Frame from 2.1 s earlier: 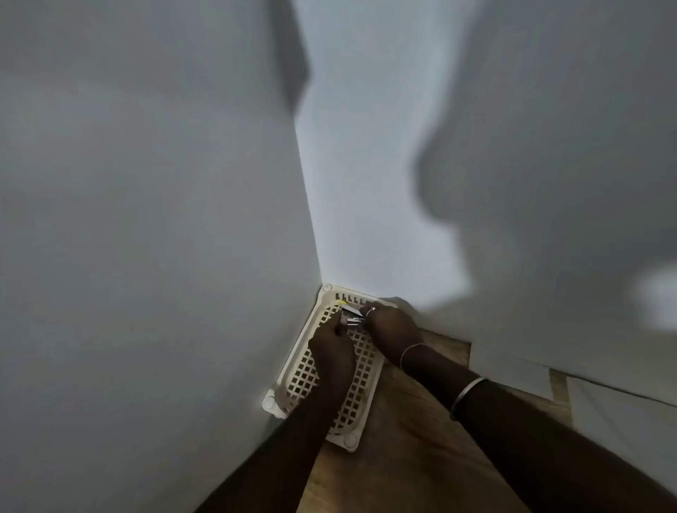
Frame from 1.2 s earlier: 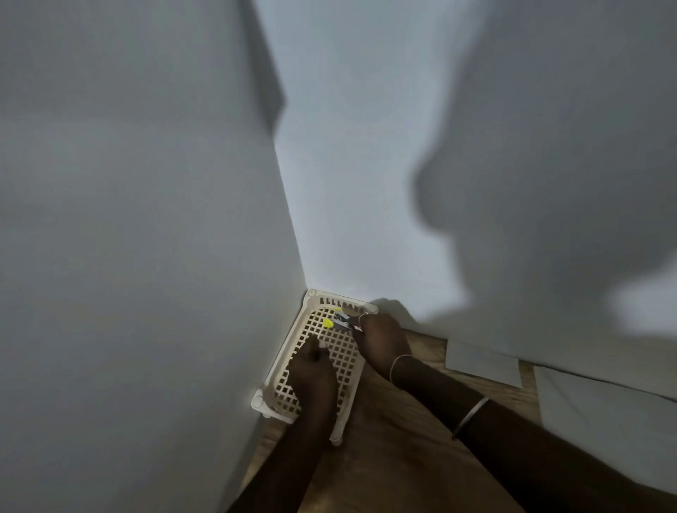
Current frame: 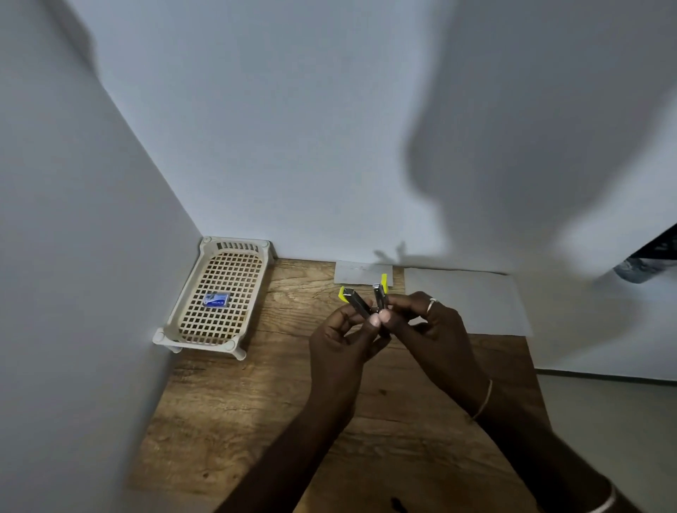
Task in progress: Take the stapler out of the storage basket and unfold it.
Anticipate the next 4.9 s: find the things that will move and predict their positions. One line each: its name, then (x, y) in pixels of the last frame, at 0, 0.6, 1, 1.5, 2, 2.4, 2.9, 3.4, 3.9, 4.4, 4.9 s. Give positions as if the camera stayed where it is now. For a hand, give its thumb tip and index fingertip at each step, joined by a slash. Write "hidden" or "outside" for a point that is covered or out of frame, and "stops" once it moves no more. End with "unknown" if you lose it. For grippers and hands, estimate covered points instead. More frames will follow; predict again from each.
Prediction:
small metal stapler with yellow tips: (368, 303) (382, 311) (393, 303) (396, 311) (392, 327) (379, 323) (370, 332) (367, 339) (368, 343) stops
left hand: (376, 316)/(375, 307) (364, 308)/(368, 303) (313, 296)/(375, 301) (360, 314)/(388, 316) (378, 324)/(398, 323) (377, 318)/(389, 309) (370, 327)/(379, 319) (368, 332)/(377, 327) (370, 335)/(380, 328) (371, 336)/(379, 327) (377, 344)/(381, 335)
right hand: (384, 313)/(380, 301) (404, 304)/(402, 306) (418, 298)/(416, 292) (417, 295)/(413, 287) (388, 297)/(376, 291) (375, 289)/(364, 281) (356, 288)/(344, 280) (349, 295)/(343, 288) (352, 297)/(346, 291) (355, 296)/(353, 298) (365, 305)/(362, 308)

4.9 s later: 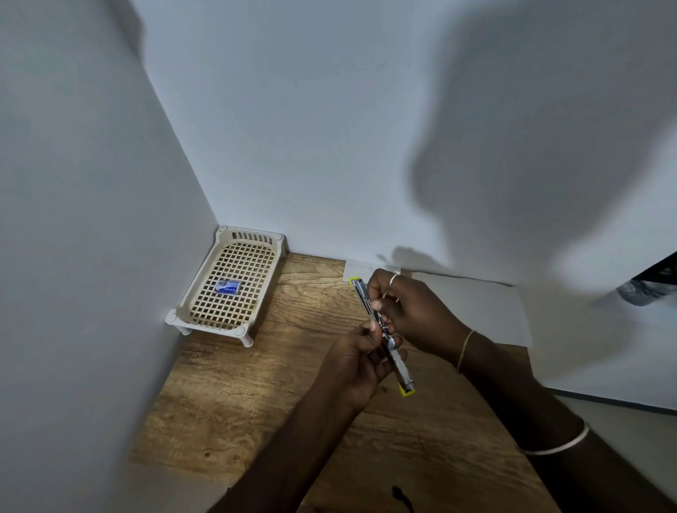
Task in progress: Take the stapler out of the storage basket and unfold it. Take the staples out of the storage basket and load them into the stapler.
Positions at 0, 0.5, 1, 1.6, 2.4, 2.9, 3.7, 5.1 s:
small metal stapler with yellow tips: (383, 333) (384, 330) (376, 322) (387, 322) (383, 380) (384, 383) (366, 364) (366, 364)
small blue staple box: (226, 287) (226, 287) (226, 287) (226, 287) (226, 287) (226, 287) (226, 287) (247, 283)
left hand: (387, 336)/(392, 328) (381, 329)/(393, 324) (373, 320)/(381, 319) (384, 331)/(389, 324) (358, 387)/(355, 371) (358, 390)/(356, 375) (289, 327)/(289, 314) (239, 292)/(230, 274)
right hand: (379, 299)/(376, 301) (396, 303)/(385, 306) (388, 320)/(383, 304) (402, 347)/(401, 327) (410, 398)/(405, 386) (408, 400)/(403, 391) (367, 329)/(365, 324) (256, 288)/(263, 264)

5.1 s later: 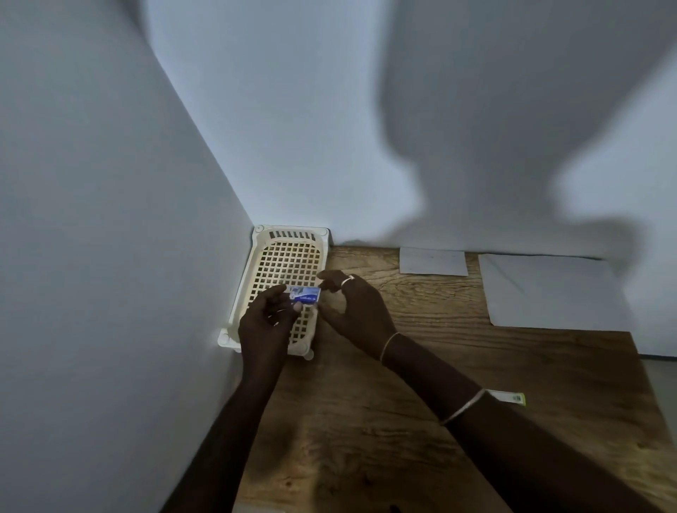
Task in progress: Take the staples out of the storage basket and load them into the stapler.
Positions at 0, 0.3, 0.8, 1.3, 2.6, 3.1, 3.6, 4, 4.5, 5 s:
small blue staple box: (304, 295) (367, 304) (463, 329) (521, 347) (503, 374) (437, 396) (406, 415) (410, 415) hidden hidden
left hand: (297, 307)/(284, 288) (357, 315)/(347, 297) (437, 332)/(422, 320) (481, 345)/(457, 321) (460, 366)/(432, 328) (425, 396)/(403, 364) (405, 400)/(384, 390) (411, 399)/(377, 381) (445, 357)/(448, 356) (448, 360)/(456, 359)
right hand: (317, 303)/(320, 273) (381, 317)/(387, 285) (478, 335)/(476, 310) (514, 345)/(516, 340) (507, 334)/(504, 337) (432, 354)/(430, 358) (400, 376)/(393, 376) (429, 355)/(428, 356) (451, 350)/(447, 351) (454, 360)/(448, 351)

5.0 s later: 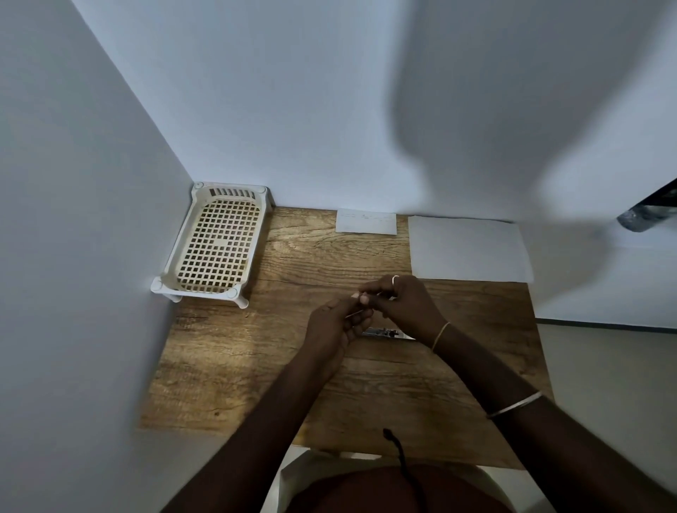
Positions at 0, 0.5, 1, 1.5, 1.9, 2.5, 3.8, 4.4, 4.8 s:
small metal stapler with yellow tips: (388, 333) (388, 333) (388, 333) (388, 333) (388, 333) (359, 330) (369, 305) (365, 275) (362, 271)
left hand: (358, 298)/(366, 298) (345, 302)/(354, 301) (311, 307)/(318, 304) (311, 308)/(319, 306) (314, 311)/(324, 310) (340, 342)/(347, 328) (352, 304)/(349, 290) (352, 273)/(355, 263) (350, 270)/(352, 261)
right hand: (362, 297)/(358, 290) (371, 305)/(366, 297) (366, 330)/(363, 328) (369, 331)/(368, 331) (369, 332)/(370, 319) (373, 337)/(369, 333) (382, 312)/(379, 303) (383, 276)/(373, 257) (387, 272)/(369, 253)

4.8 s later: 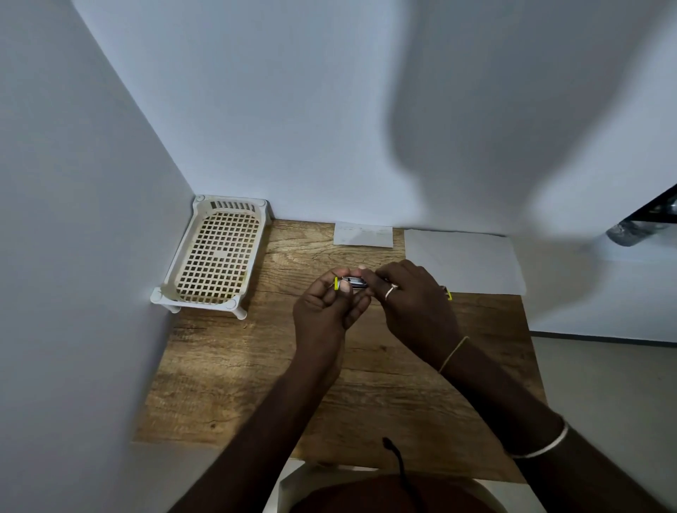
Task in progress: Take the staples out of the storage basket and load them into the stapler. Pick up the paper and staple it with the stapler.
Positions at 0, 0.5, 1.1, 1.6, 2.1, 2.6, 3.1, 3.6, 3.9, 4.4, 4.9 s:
small metal stapler with yellow tips: (360, 282) (378, 276) (364, 283) (378, 316) (378, 341) (379, 346) stops
small folded white paper: (364, 235) (364, 235) (364, 235) (364, 235) (364, 235) (364, 235) (364, 235) (364, 235) (364, 235) (363, 234) (360, 254)
left hand: (348, 281)/(350, 273) (333, 278)/(338, 267) (353, 290)/(357, 279) (353, 302)/(367, 302) (374, 353)/(371, 323) (373, 361)/(369, 329) (382, 363)/(369, 320) (355, 315)/(351, 293) (350, 289)/(346, 258) (357, 276)/(345, 243) (352, 294)/(345, 265)
right hand: (383, 284)/(366, 265) (414, 284)/(412, 256) (373, 289)/(366, 272) (387, 330)/(381, 306) (385, 348)/(378, 334) (390, 351)/(381, 340) (393, 355)/(382, 335) (385, 312)/(384, 294) (381, 282)/(379, 255) (364, 261)/(371, 234) (363, 279)/(368, 258)

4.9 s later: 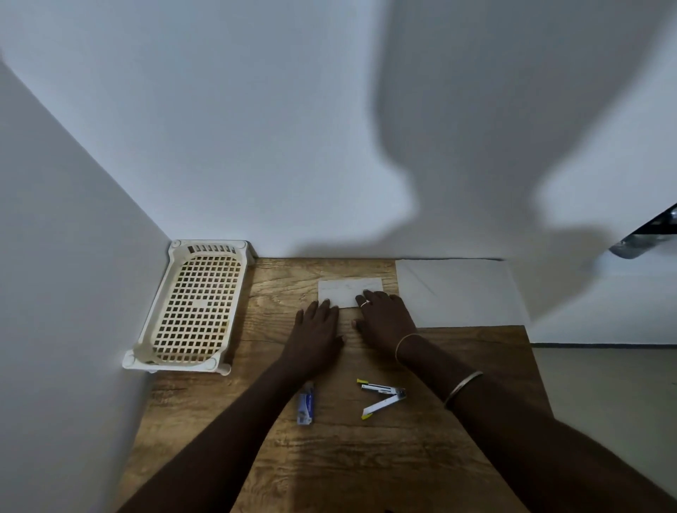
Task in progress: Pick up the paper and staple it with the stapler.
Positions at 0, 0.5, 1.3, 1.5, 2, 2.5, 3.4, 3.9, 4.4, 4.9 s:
small metal stapler with yellow tips: (383, 397) (383, 397) (383, 397) (383, 397) (383, 397) (380, 398) (361, 346) (353, 335) (355, 324) (356, 328)
small folded white paper: (350, 292) (351, 328) (350, 335) (352, 334) (359, 301) (353, 287) (347, 284) stops
left hand: (343, 337)/(334, 304) (334, 364)/(330, 332) (314, 352)/(311, 337) (317, 350)/(309, 334) (328, 316)/(330, 313) (317, 306)/(319, 300) (312, 305)/(311, 302) (311, 300)/(311, 295) (314, 301)/(316, 295) (342, 311)/(326, 274)
right hand: (355, 320)/(359, 295) (361, 352)/(361, 333) (378, 338)/(384, 336) (381, 336)/(385, 333) (401, 305)/(402, 297) (377, 418)/(383, 362) (359, 360)/(355, 346) (350, 337)/(343, 314) (352, 325)/(342, 318) (352, 325)/(346, 320)

